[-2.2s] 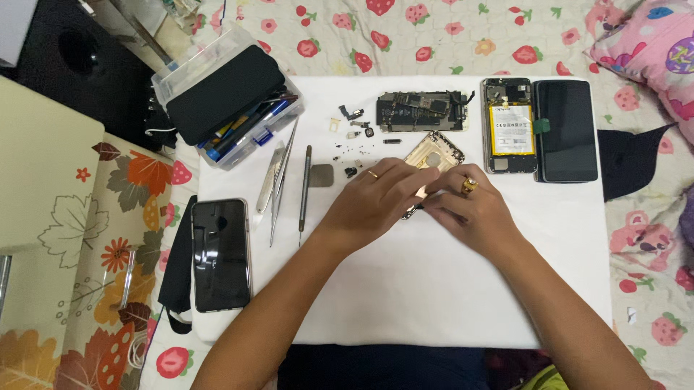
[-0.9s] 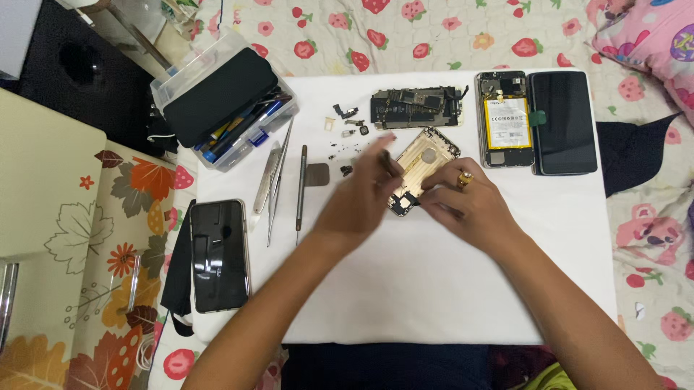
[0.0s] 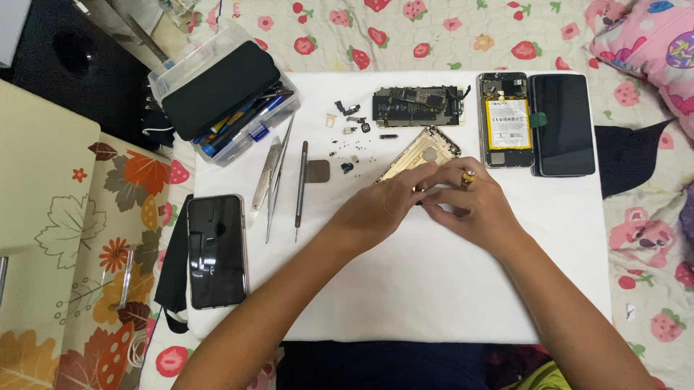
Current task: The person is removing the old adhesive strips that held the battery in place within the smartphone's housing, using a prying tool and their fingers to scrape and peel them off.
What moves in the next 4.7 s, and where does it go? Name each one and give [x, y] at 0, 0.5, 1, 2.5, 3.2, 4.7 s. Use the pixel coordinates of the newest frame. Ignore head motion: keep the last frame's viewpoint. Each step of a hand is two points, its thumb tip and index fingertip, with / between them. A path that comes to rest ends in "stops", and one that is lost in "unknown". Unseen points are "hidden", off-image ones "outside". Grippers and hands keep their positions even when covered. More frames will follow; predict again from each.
precision screwdriver with round cap: [418, 187] hidden hidden hidden [379, 133] [410, 196]
left hand: [417, 197]/[429, 173] [438, 188]/[447, 185] [441, 186]/[451, 177] [431, 188]/[439, 169] [394, 146]/[388, 109] [404, 208]/[413, 184]

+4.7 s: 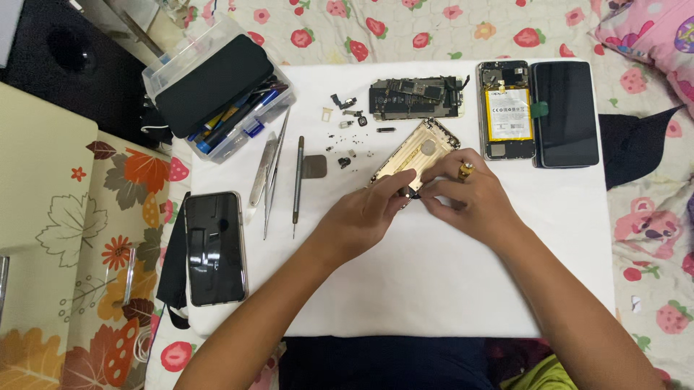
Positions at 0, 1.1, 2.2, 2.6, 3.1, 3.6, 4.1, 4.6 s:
precision screwdriver with round cap: [407, 191] hidden hidden [383, 184] [359, 110] [368, 161] [369, 162] [371, 166]
left hand: [401, 202]/[410, 178] [417, 207]/[430, 211] [405, 204]/[414, 184] [393, 191]/[392, 160] [368, 124]/[362, 110] [378, 168]/[371, 150] [372, 175]/[368, 138] [375, 180]/[367, 143]
right hand: [424, 196]/[426, 198] [424, 198]/[425, 195] [421, 196]/[424, 197] [422, 196]/[423, 197] [422, 196]/[424, 197] [422, 196]/[423, 195] [418, 198]/[422, 192] [396, 209]/[412, 186]

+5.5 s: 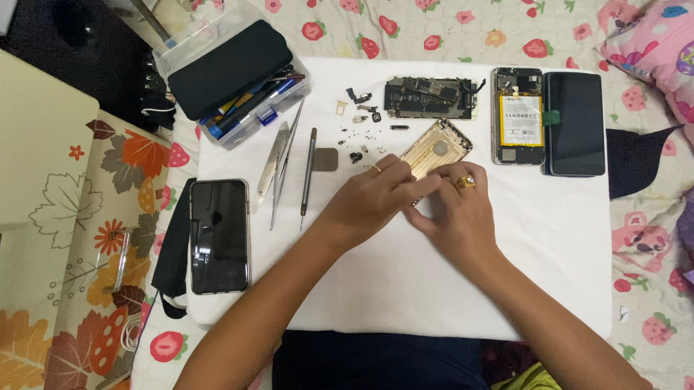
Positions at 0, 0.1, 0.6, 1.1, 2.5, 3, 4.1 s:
precision screwdriver with round cap: hidden hidden hidden hidden [359, 132] [352, 131] [406, 188]
left hand: [413, 184]/[428, 185] [412, 181]/[428, 178] [418, 180]/[418, 172] [408, 179]/[417, 166] [375, 138]/[369, 131] [368, 141]/[364, 134] [402, 195]/[403, 191]
right hand: [406, 204]/[426, 189] [406, 205]/[427, 190] [405, 206]/[425, 189] [406, 206]/[424, 188] [408, 208]/[427, 187] [408, 208]/[424, 186] [427, 199]/[426, 183]

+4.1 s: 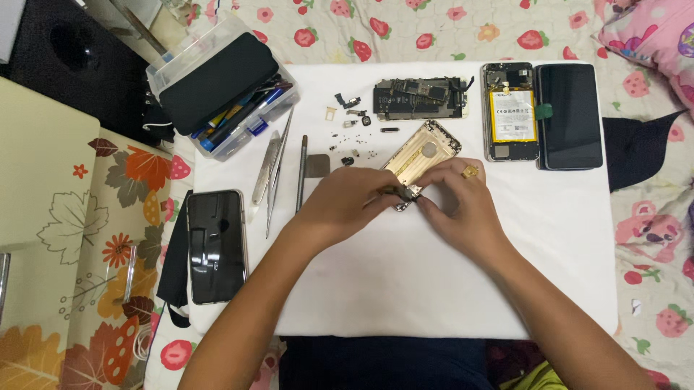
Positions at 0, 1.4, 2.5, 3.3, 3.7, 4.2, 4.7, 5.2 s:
gold phone housing: [420, 163] [430, 178] [435, 171] [433, 170] stops
precision screwdriver with round cap: [397, 191] [332, 158] [406, 187] hidden hidden [403, 183] [351, 142] [347, 141]
black and silver speaker module: [412, 192] [401, 149] stops
left hand: [393, 198]/[395, 194] [340, 150]/[360, 180] [408, 202]/[411, 177] [405, 203]/[424, 200] [412, 192]/[417, 182] [401, 189]/[415, 164] [368, 153]/[362, 132] [361, 152]/[354, 138]
right hand: [420, 200]/[418, 184] [425, 201]/[431, 192] [410, 226]/[415, 190] [418, 225]/[428, 198] [411, 218]/[425, 192] [408, 218]/[411, 187] stops

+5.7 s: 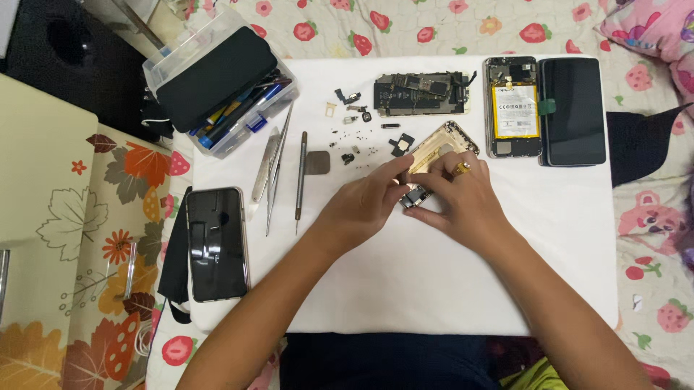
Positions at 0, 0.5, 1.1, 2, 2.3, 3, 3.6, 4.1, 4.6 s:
gold phone housing: [433, 165] [434, 165] [434, 165] [433, 164] [434, 165] [428, 165] [426, 165] [421, 166] [415, 168]
precision screwdriver with round cap: [402, 177] [405, 179] hidden hidden hidden [345, 137] [328, 140] stops
left hand: [403, 191]/[405, 164] [401, 192]/[410, 168] [398, 192]/[416, 181] [409, 189]/[417, 173] [407, 190]/[418, 168] [358, 148]/[352, 137] [343, 147]/[338, 135] [347, 150]/[339, 135] [348, 152]/[340, 136]
right hand: [408, 212]/[412, 182] [408, 212]/[413, 183] [407, 212]/[422, 188] [406, 213]/[419, 187] [406, 214]/[416, 185] [406, 196]/[402, 182] [404, 192]/[406, 185] [401, 193]/[399, 184] [394, 196]/[396, 187]

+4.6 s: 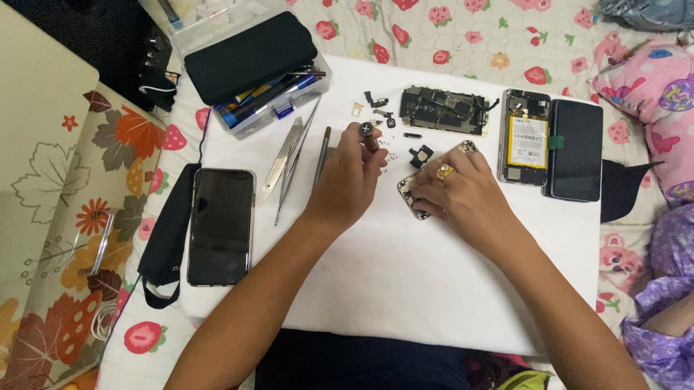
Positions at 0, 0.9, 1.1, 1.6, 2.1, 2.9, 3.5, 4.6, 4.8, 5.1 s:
precision screwdriver with round cap: [369, 136] [365, 136] [378, 142] [415, 172] [415, 173] [419, 180] hidden hidden [380, 136] [373, 136]
left hand: [381, 152]/[374, 136] [378, 149]/[370, 133] [389, 159]/[384, 131] [417, 190]/[425, 156] [416, 191]/[423, 158] [415, 191]/[431, 167] [432, 192]/[446, 188] [416, 183]/[423, 155] [391, 157]/[385, 119] [380, 151]/[376, 141]
right hand: [413, 203]/[416, 194] [396, 175]/[401, 173] [421, 187]/[426, 180] [414, 218]/[422, 185] [413, 218]/[423, 186] [413, 218]/[424, 187] [413, 217]/[431, 191] [413, 219]/[421, 186] stops

